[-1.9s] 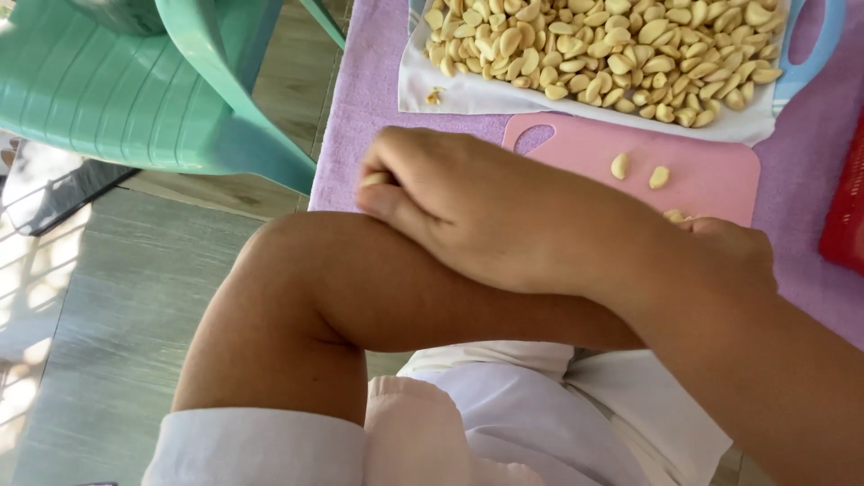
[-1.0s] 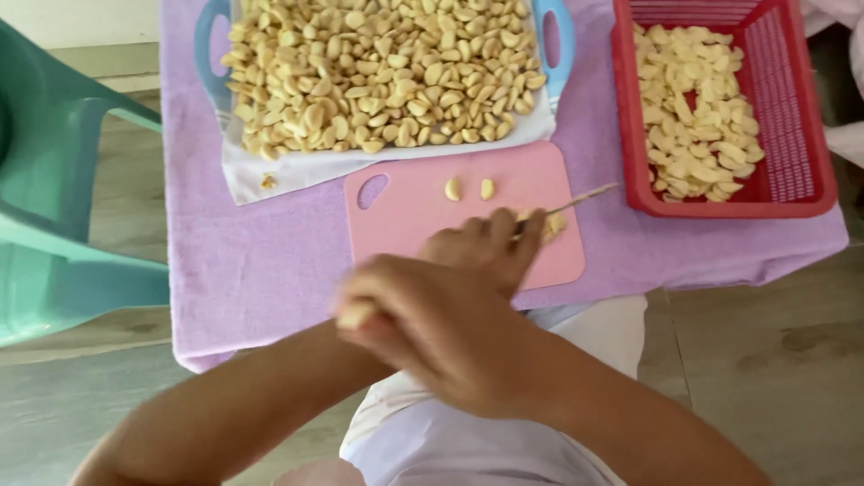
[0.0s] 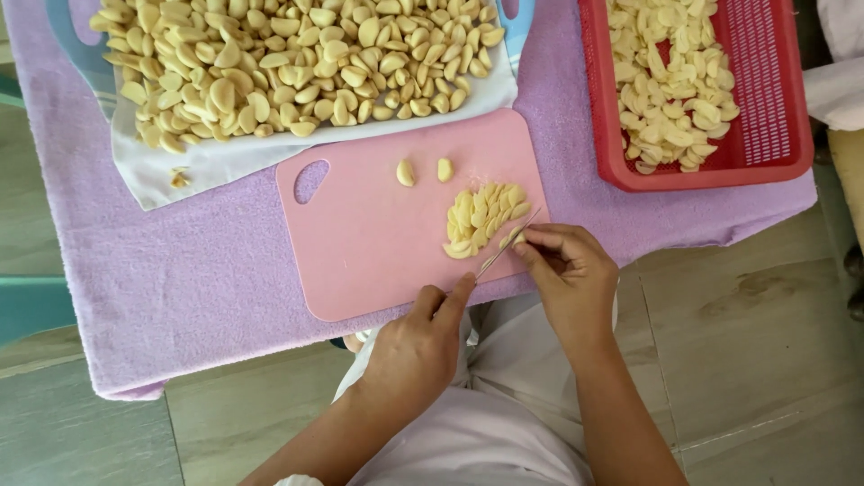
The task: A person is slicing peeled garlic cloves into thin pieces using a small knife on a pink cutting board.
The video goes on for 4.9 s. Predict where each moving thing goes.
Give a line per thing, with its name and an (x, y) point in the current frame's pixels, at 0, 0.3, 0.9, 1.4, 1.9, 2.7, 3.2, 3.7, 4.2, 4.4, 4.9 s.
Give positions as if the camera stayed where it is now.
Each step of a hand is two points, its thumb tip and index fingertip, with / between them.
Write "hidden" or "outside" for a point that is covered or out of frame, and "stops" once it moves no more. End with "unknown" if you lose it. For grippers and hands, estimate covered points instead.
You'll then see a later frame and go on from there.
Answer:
left hand: (440, 321)/(465, 277) (444, 324)/(465, 280) (443, 330)/(467, 287) (447, 322)/(475, 276) (447, 321)/(470, 277) (436, 336)/(462, 292) (434, 339)/(464, 292) (450, 321)/(478, 274) stops

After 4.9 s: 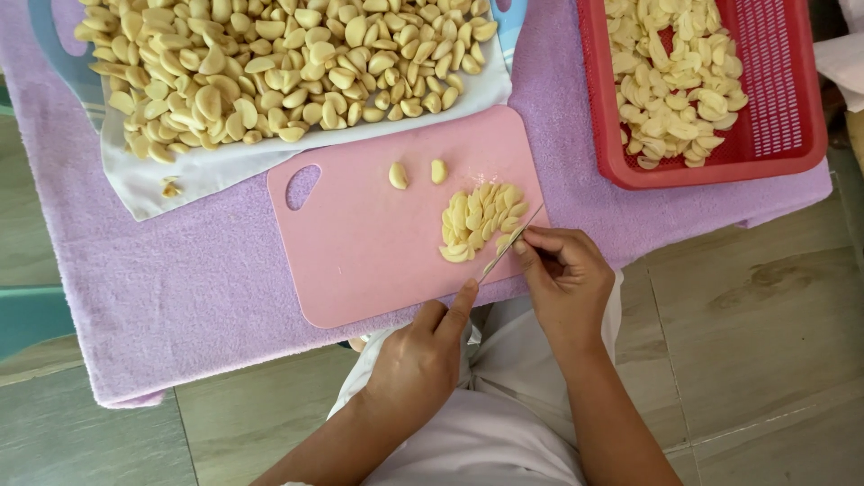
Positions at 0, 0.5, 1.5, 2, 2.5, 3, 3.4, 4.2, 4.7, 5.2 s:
left hand: (445, 330)/(467, 286) (442, 331)/(474, 280) (448, 331)/(470, 285) (447, 328)/(479, 271) (425, 331)/(457, 280) (428, 342)/(458, 294) (436, 334)/(464, 291) (430, 331)/(465, 287) (428, 330)/(455, 285) (426, 341)/(455, 297)

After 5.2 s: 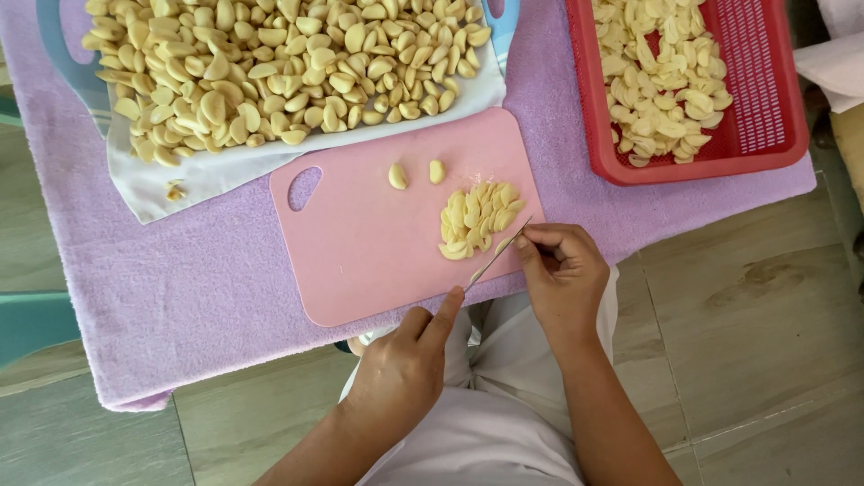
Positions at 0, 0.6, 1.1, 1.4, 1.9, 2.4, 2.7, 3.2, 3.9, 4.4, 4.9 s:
small knife: (478, 274) (485, 266) (495, 252) (483, 261) (482, 249) (459, 272) (454, 281) (465, 267) (478, 266) (485, 266) (488, 268)
peeled garlic clove: (397, 177) (397, 177) (397, 177) (397, 177) (397, 177) (397, 177) (394, 181) (523, 230) (517, 237) stops
left hand: (427, 337)/(454, 293) (433, 328)/(462, 283) (443, 316)/(473, 266) (425, 327)/(460, 279) (424, 312)/(456, 264) (430, 302)/(455, 259) (431, 306)/(455, 265) (436, 312)/(452, 272) (443, 313)/(458, 270) (448, 317)/(464, 275) (445, 323)/(465, 281)
right hand: (522, 238)/(526, 233) (521, 238)/(526, 231) (521, 236)/(524, 231) (522, 234)/(525, 229) (526, 238)/(531, 229) (380, 77)/(378, 52) (395, 190)/(381, 180) (531, 233)/(533, 207) (520, 247)/(520, 224) (523, 245)/(529, 231) (520, 245)/(529, 233)

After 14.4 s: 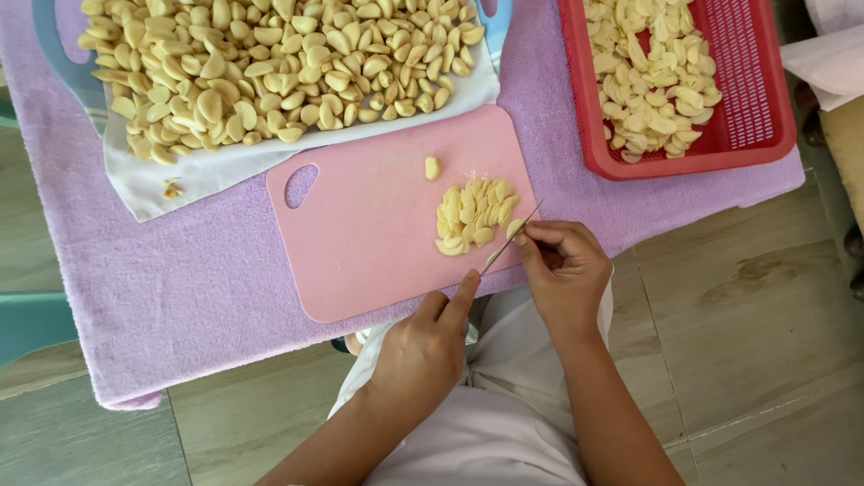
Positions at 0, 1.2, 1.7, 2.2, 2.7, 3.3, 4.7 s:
left hand: (444, 320)/(470, 276) (444, 323)/(475, 272) (436, 325)/(469, 274) (442, 322)/(468, 275) (442, 321)/(468, 277) (450, 317)/(475, 271) (454, 302)/(470, 264)
right hand: (521, 235)/(527, 228) (521, 233)/(525, 227) (519, 233)/(525, 227) (522, 234)/(525, 230) (523, 234)/(526, 230) (523, 234)/(525, 230) (504, 227)/(510, 215)

